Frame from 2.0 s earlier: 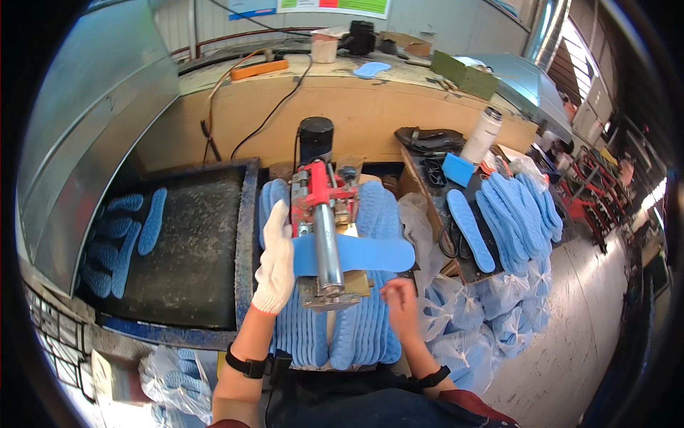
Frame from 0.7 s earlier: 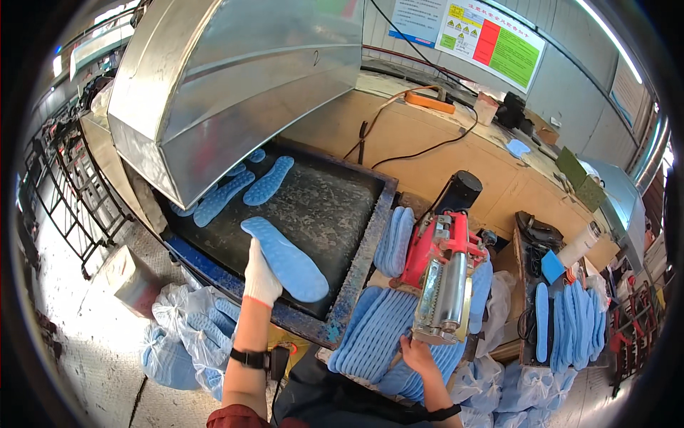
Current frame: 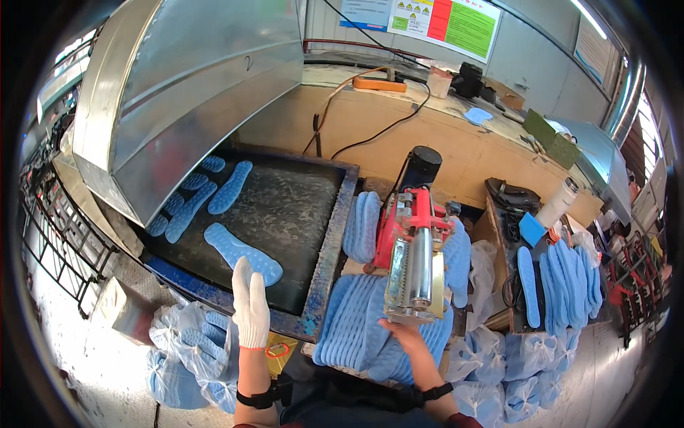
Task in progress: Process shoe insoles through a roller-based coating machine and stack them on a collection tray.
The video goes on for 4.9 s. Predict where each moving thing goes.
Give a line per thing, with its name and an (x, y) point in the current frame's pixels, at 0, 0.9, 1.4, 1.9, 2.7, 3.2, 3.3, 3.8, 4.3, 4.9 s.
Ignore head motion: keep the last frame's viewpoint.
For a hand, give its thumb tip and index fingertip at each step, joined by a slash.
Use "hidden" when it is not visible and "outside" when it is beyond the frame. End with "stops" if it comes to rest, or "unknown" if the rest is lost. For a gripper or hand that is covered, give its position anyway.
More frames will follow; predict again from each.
blue insole: (387, 353) (422, 272) (420, 273) (362, 283) (256, 223) (245, 222) stops
blue insole: hidden hidden hidden hidden hidden (394, 354) (400, 355) (454, 277) (417, 265) (399, 259)
left hand: (256, 277)/(243, 260) (364, 251)/(372, 224) (375, 254)/(375, 229) (346, 270)/(365, 272) (229, 205)/(247, 207) (240, 208)/(236, 209) (261, 227)/(257, 217) (314, 280)/(313, 259) (360, 257)/(364, 229) (359, 245)/(362, 233)
right hand: (381, 321)/(385, 313) (445, 294)/(448, 272) (416, 322)/(431, 308) (394, 328)/(404, 319) (400, 332)/(413, 322) (407, 330)/(415, 323) (413, 326)/(417, 320) (464, 297)/(468, 278) (455, 289)/(453, 274) (448, 297)/(450, 284)

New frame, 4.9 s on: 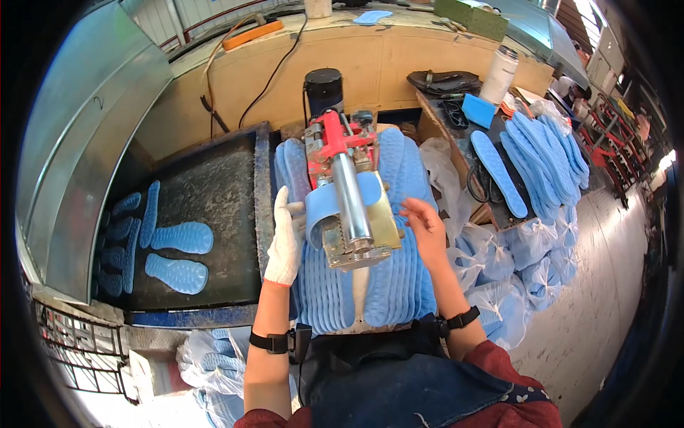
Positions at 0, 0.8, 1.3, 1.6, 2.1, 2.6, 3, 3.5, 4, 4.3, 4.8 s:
blue insole: (331, 200) (281, 204) (210, 200) (188, 200) (175, 211) stops
blue insole: hidden hidden hidden hidden (378, 284) (419, 204) (377, 187) (350, 197) (325, 210) (317, 281) (180, 178)
left hand: (277, 207)/(284, 190) (262, 201)/(282, 191) (167, 206)/(185, 192) (156, 203)/(172, 199) (155, 203)/(160, 197) (220, 258)/(228, 233) (270, 222)/(279, 189) (292, 179)/(290, 159) (300, 230)/(309, 210) (276, 260)/(309, 251) (155, 186)/(171, 178)
right hand: (408, 217)/(405, 202) (385, 256)/(381, 255) (373, 273)/(369, 260) (365, 272)/(368, 251) (378, 257)/(376, 251) (421, 226)/(420, 206) (415, 201)/(401, 183) (403, 213)/(398, 197) (390, 257)/(385, 240) (386, 258)/(386, 238) (381, 255)/(385, 232)

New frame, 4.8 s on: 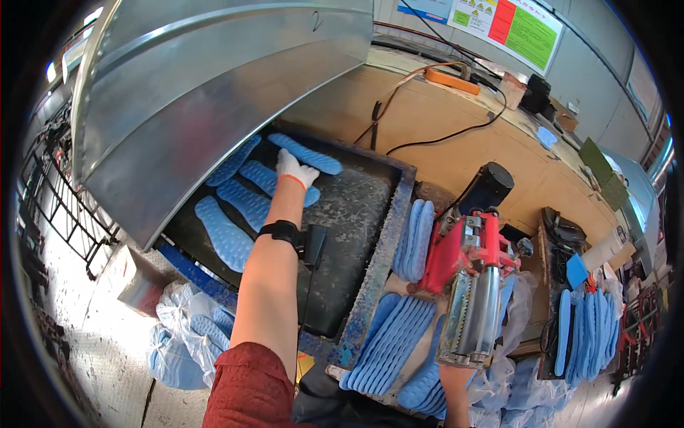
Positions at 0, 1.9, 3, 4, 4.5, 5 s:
blue insole: (425, 374) (469, 312) (357, 310) (296, 262) stops
blue insole: hidden hidden (410, 345) (506, 328) (504, 317) (485, 318)
left hand: (282, 145)/(300, 149) (467, 283)/(460, 249) (322, 285)/(349, 283) (348, 319)/(345, 287) (450, 300)/(450, 261) (452, 278)/(449, 247)
right hand: (444, 349)/(460, 332) (490, 342)/(502, 323) (410, 349)/(423, 335) (494, 347)/(506, 329) (508, 337)/(511, 319) (495, 332)/(502, 314)

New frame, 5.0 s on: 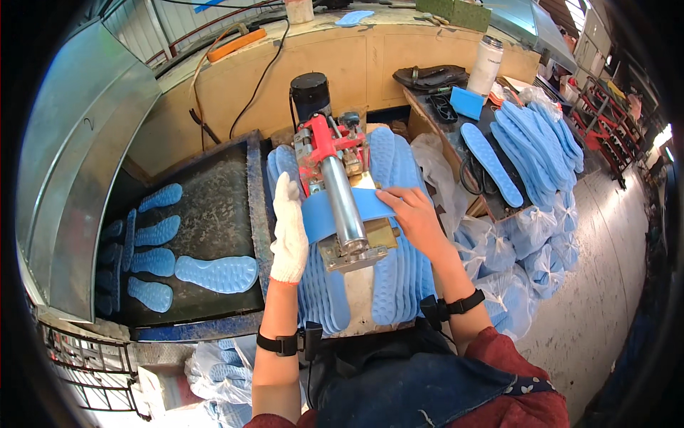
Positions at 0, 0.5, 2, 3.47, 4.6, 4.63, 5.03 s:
blue insole: (342, 210) (314, 226) (190, 245) stops
blue insole: hidden hidden (407, 281) (348, 209) (221, 225) (219, 215) (204, 202)
blue insole: hidden hidden hidden hidden (353, 269) (355, 267) (392, 274)
left hand: (284, 200)/(282, 175) (283, 243)/(303, 228) (190, 248)/(193, 236) (279, 205)/(277, 179) (194, 223)/(210, 212) (188, 214)/(204, 205) (178, 200)/(192, 200)
right hand: (398, 211)/(383, 192) (392, 249)/(391, 232) (412, 236)/(409, 228) (405, 211)/(393, 194) (352, 278)/(359, 253) (355, 277)/(360, 255) (390, 260)/(389, 248)

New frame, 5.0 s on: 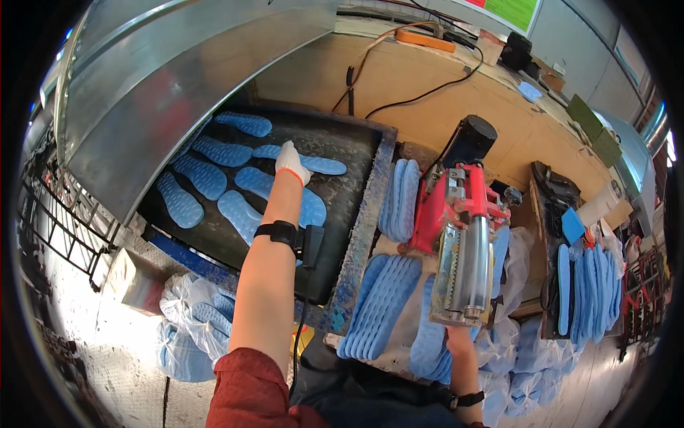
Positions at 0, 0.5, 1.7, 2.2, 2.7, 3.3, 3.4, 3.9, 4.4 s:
blue insole: (302, 160) (288, 163) stops
blue insole: (430, 330) (474, 304) (465, 264) (466, 267) (411, 270) (294, 141) (299, 133) (293, 135) (293, 135)
left hand: (279, 141)/(290, 150) (354, 241)/(349, 215) (418, 276)/(417, 232) (432, 251)/(428, 220) (388, 302)/(394, 271) (276, 124)/(286, 123) (299, 125)/(287, 127) (262, 141)/(238, 142) (291, 152)/(270, 130)
right hand: (436, 318)/(441, 306) (472, 315)/(482, 297) (493, 291)/(501, 269) (484, 302)/(492, 285) (443, 320)/(455, 303) (431, 326)/(447, 307) (438, 328)/(455, 309) (438, 329)/(455, 310) (440, 322)/(447, 310)

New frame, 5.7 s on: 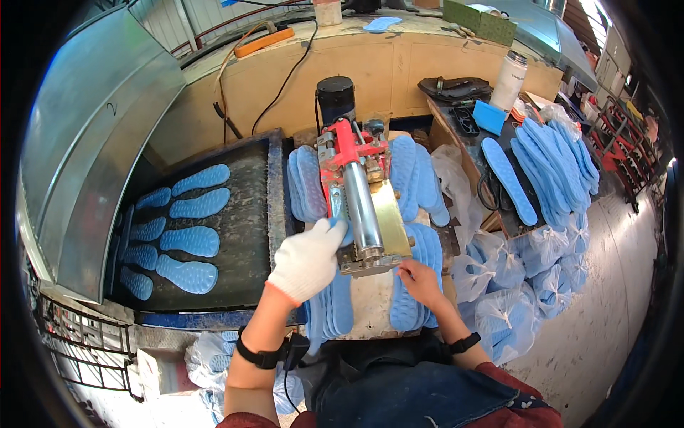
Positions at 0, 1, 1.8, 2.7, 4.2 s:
blue insole: (339, 223) (318, 244) (380, 298) (381, 215) (291, 300)
left hand: (327, 249)/(338, 228) (317, 264)/(309, 240) (293, 309)/(285, 263) (273, 290)/(279, 263) (299, 307)/(261, 277)
right hand: (400, 272)/(401, 268) (403, 272)/(401, 265) (401, 316)/(382, 290) (432, 231)/(418, 210) (380, 282)/(383, 277)

